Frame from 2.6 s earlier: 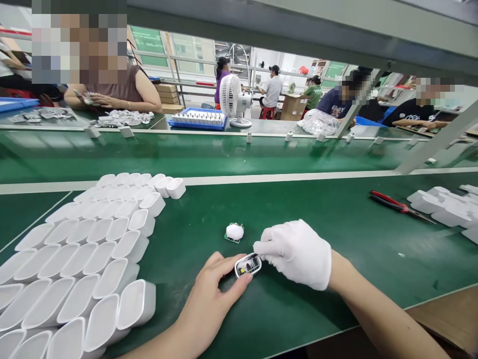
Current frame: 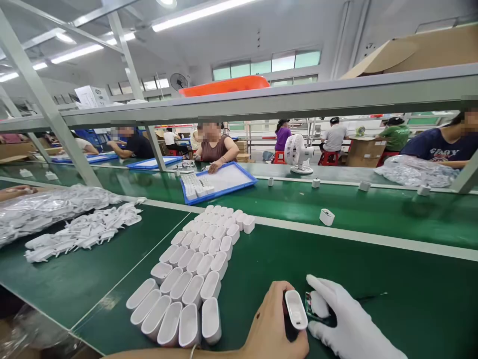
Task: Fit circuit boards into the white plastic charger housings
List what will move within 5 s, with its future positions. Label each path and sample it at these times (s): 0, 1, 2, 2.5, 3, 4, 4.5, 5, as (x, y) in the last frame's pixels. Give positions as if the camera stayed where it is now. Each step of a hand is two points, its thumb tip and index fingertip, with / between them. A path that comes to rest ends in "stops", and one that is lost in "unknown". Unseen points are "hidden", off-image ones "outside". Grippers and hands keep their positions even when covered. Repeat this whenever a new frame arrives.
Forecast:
white plastic charger housing: (296, 309) (291, 320) (298, 328) (298, 329) (303, 333) (313, 310) hidden hidden
green circuit board with white pad: (317, 304) (324, 316) (314, 327) (309, 333) (305, 333) (315, 316) hidden hidden
black tweezers: (371, 296) (371, 296) (371, 296) (371, 296) (371, 296) (371, 296) (371, 296) (337, 286)
left hand: (296, 338)/(297, 301) (297, 322)/(302, 309) (281, 316)/(307, 286) (284, 315)/(307, 284) (293, 329)/(315, 294) (313, 318)/(307, 284) unknown
right hand: (321, 318)/(308, 281) (327, 341)/(329, 300) unknown

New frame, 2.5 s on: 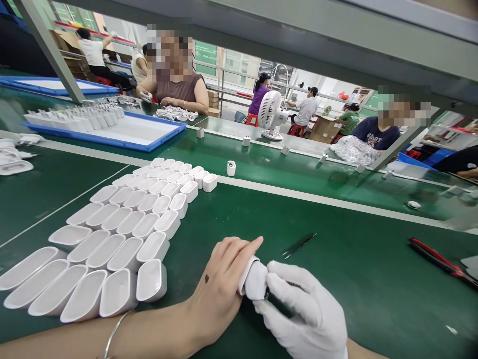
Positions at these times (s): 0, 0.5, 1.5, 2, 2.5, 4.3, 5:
white plastic charger housing: (247, 276) (252, 280) (266, 258) hidden hidden (265, 275) (255, 270)
green circuit board with white pad: (257, 281) (254, 282) (264, 265) hidden hidden (264, 277) hidden
black tweezers: (300, 245) (300, 245) (300, 245) (300, 245) (284, 235) (278, 260) (288, 231)
left hand: (235, 266)/(262, 240) (242, 276)/(269, 248) (263, 267)/(262, 238) unknown
right hand: (262, 298)/(265, 278) (259, 284)/(261, 246) (263, 267)/(267, 256) (285, 266)/(293, 266) (295, 241)/(292, 242) (290, 253)/(285, 253) (263, 259)/(249, 248)

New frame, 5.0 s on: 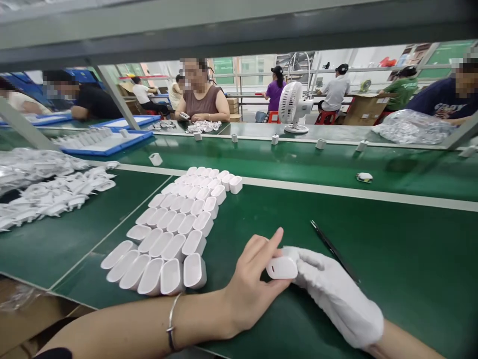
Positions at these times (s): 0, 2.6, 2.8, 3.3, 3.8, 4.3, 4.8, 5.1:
white plastic charger housing: (282, 268) (327, 175) stops
white plastic charger housing: (194, 270) (269, 256) (264, 254) (260, 268) (266, 267) (264, 267) (267, 270) (268, 270)
green circuit board with white pad: (364, 177) (289, 245) (286, 250) (283, 268) (280, 272) (277, 271) (279, 270) (280, 268)
left hand: (285, 268)/(283, 231) (265, 262)/(265, 236) (262, 263)/(264, 234) (264, 275)/(275, 265) (267, 283)/(280, 252) (264, 277)/(279, 260) stops
right hand: (293, 259)/(277, 247) (292, 259)/(286, 249) (293, 261)/(290, 241) (297, 284)/(292, 268) (290, 285)/(292, 267) (288, 283)/(284, 273) (286, 288)/(283, 278) (286, 284)/(285, 283)

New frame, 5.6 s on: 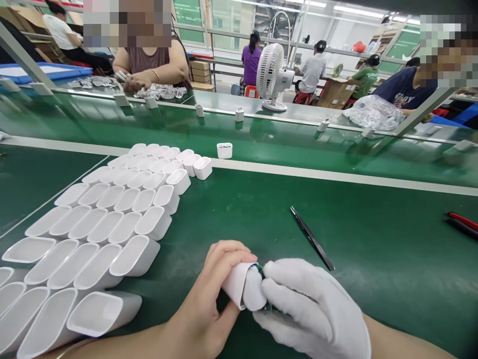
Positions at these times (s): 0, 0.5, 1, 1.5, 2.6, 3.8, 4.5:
white plastic charger housing: (238, 284) (250, 286) (257, 268) (257, 268) (255, 259) (256, 262) (256, 263)
green circuit board with white pad: (255, 288) (256, 298) (258, 276) (257, 269) (255, 260) (256, 263) (256, 264)
black tweezers: (311, 238) (311, 238) (311, 238) (311, 238) (279, 246) (278, 249) (284, 250)
left hand: (235, 288)/(256, 267) (245, 302)/(270, 266) (262, 294)/(258, 248) (257, 275)/(259, 252) (249, 271)/(260, 256) (248, 271)/(261, 256) (247, 271)/(263, 255)
right hand: (260, 301)/(254, 287) (255, 309)/(242, 285) (255, 282)/(262, 270) (259, 268)/(279, 284) (315, 244)/(286, 242) (305, 248)/(276, 244) (305, 252)/(275, 247)

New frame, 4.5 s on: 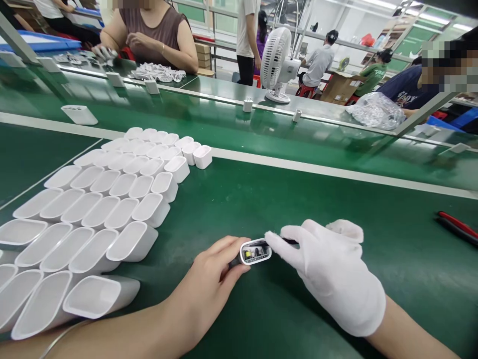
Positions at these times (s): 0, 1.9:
white plastic charger housing: (255, 252) (265, 318)
black tweezers: (284, 241) (299, 218)
left hand: (246, 260)/(262, 245) (248, 327)/(261, 331)
right hand: (304, 244)/(275, 238) (276, 315)/(256, 307)

